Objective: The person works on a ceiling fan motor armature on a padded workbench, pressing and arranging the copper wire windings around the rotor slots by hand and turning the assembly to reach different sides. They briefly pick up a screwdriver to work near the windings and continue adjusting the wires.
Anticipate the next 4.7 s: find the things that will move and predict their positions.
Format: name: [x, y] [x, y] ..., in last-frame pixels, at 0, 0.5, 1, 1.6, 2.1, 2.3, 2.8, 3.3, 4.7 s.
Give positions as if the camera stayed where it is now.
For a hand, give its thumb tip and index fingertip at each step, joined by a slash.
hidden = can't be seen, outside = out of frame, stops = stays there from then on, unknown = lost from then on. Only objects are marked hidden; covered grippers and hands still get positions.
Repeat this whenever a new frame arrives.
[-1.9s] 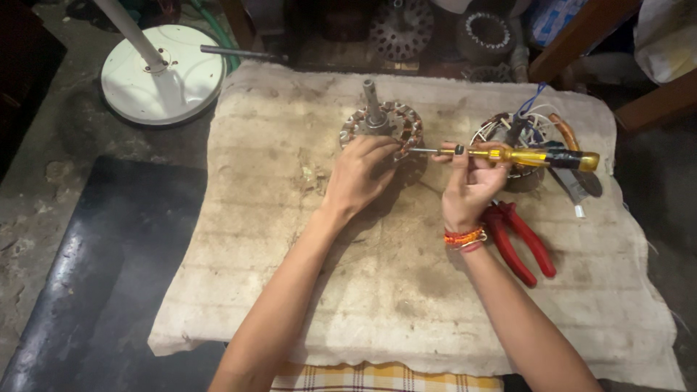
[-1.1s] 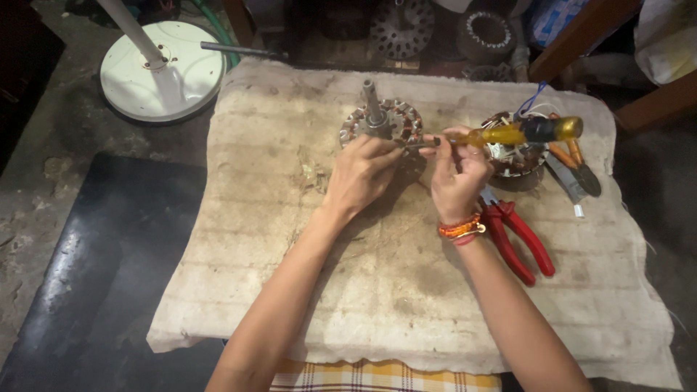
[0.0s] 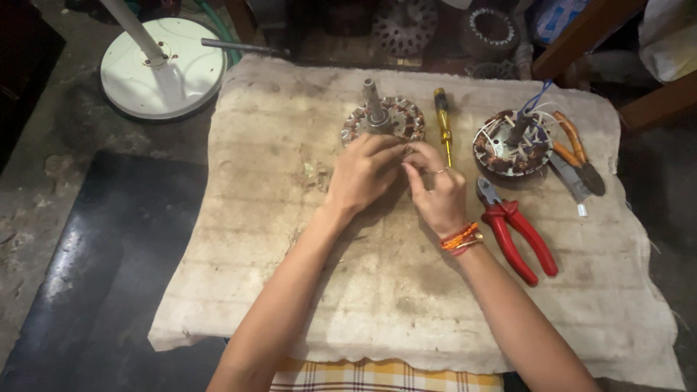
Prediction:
right hand: [409, 162]/[414, 140] [419, 165]/[430, 147] [422, 160]/[439, 142] [436, 148]/[447, 129] [436, 142]/[444, 113] [437, 156]/[439, 121] [458, 145]/[457, 113] [452, 139]/[465, 97] [431, 152]/[430, 140]

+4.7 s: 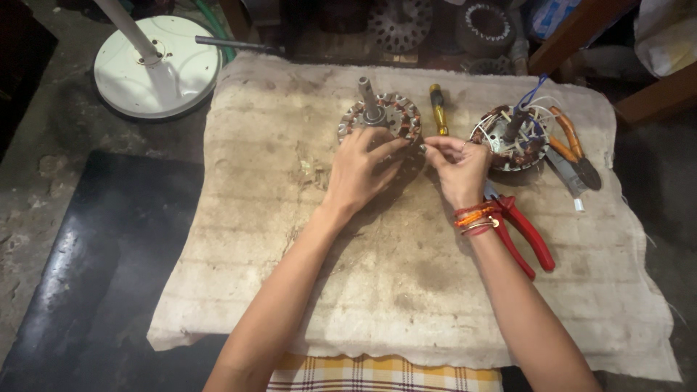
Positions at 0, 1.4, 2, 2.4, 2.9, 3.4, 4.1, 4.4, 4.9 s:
left hand: [398, 161]/[403, 140] [399, 162]/[403, 140] [399, 163]/[399, 138] [401, 164]/[398, 124] [399, 163]/[398, 130] [398, 163]/[402, 142] [379, 167]/[403, 141] [380, 164]/[395, 142] [376, 166]/[383, 139]
right hand: [429, 148]/[428, 136] [431, 138]/[429, 126] [435, 131]/[430, 110] [435, 131]/[443, 99] [407, 152]/[413, 117] [408, 154]/[412, 127] [402, 166]/[409, 130] [398, 170]/[400, 154] [399, 172]/[410, 132]

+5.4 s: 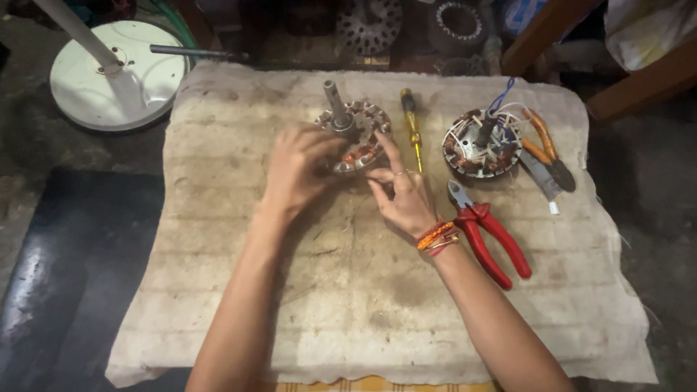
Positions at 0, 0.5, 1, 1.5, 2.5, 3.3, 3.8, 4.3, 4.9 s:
left hand: [350, 180]/[342, 142] [337, 162]/[321, 108] [347, 150]/[313, 128] [364, 185]/[354, 159] [372, 177]/[374, 143] [364, 164]/[369, 150] [360, 156]/[363, 149] stops
right hand: [372, 182]/[385, 133] [374, 180]/[395, 125] [391, 170]/[427, 113] [389, 175]/[417, 120] [387, 178]/[403, 139] [391, 185]/[408, 133] [389, 191]/[396, 155] [400, 210]/[379, 179] [410, 154]/[422, 132]

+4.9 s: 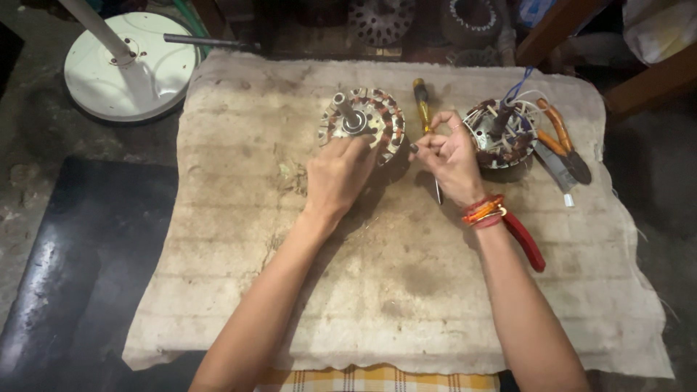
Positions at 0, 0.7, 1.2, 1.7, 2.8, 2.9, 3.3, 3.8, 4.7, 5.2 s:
loose strand of copper wire: hidden hidden [349, 268] hidden [267, 282] [266, 282] [250, 297] [254, 295] hidden hidden
left hand: [374, 149]/[371, 139] [372, 160]/[388, 143] [376, 166]/[386, 136] [371, 165]/[387, 140] [337, 231]/[331, 222] [337, 230]/[330, 222] [322, 239]/[324, 222] [336, 232]/[334, 227] [64, 301]/[65, 290] [61, 132]/[25, 79]
right hand: [419, 148]/[432, 125] [409, 154]/[420, 134] [403, 158]/[406, 140] [394, 155]/[407, 133] [390, 142]/[401, 114] [390, 143]/[401, 114] [390, 145]/[401, 117] stops

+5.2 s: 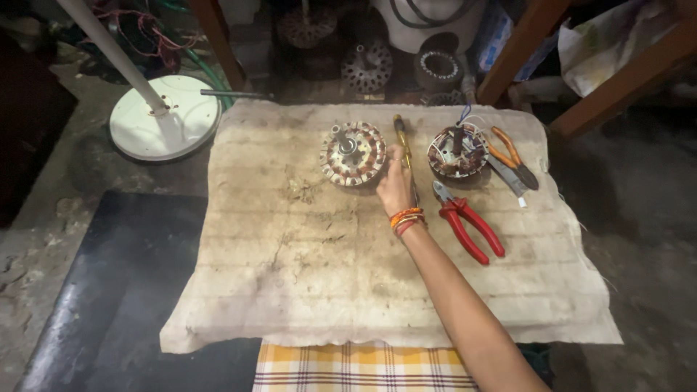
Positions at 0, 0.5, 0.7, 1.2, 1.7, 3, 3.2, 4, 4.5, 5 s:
left hand: [110, 167]/[86, 126] [240, 144]/[238, 83] [272, 125]/[226, 48] [373, 188]/[382, 160] [376, 185]/[377, 159] [374, 174]/[376, 164] [373, 173]/[376, 164] [353, 185]/[357, 144] [346, 196]/[318, 134] [342, 193]/[320, 138]
right hand: [386, 177]/[389, 147] [389, 177]/[399, 140] [387, 176]/[396, 138] [385, 173]/[395, 150] [389, 184]/[398, 164] [403, 170]/[417, 152] [402, 170]/[415, 155] [396, 167]/[412, 154] stops

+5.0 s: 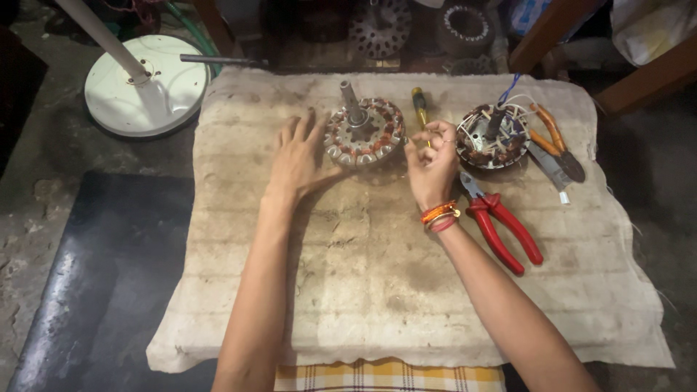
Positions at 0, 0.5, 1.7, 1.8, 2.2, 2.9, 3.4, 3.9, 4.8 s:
left hand: [348, 173]/[324, 110] [346, 168]/[314, 118] [231, 112]/[175, 96] [298, 121]/[267, 107] [381, 160]/[387, 134] [379, 164]/[386, 129] [379, 168]/[397, 142] [377, 169]/[393, 135] [376, 169]/[391, 135]
right hand: [408, 143]/[426, 126] [395, 156]/[406, 111] [406, 156]/[423, 103] [406, 157]/[423, 105] [404, 154]/[429, 104] [419, 143]/[430, 114] [423, 144]/[442, 118] [410, 150]/[433, 123] [399, 157]/[406, 153]

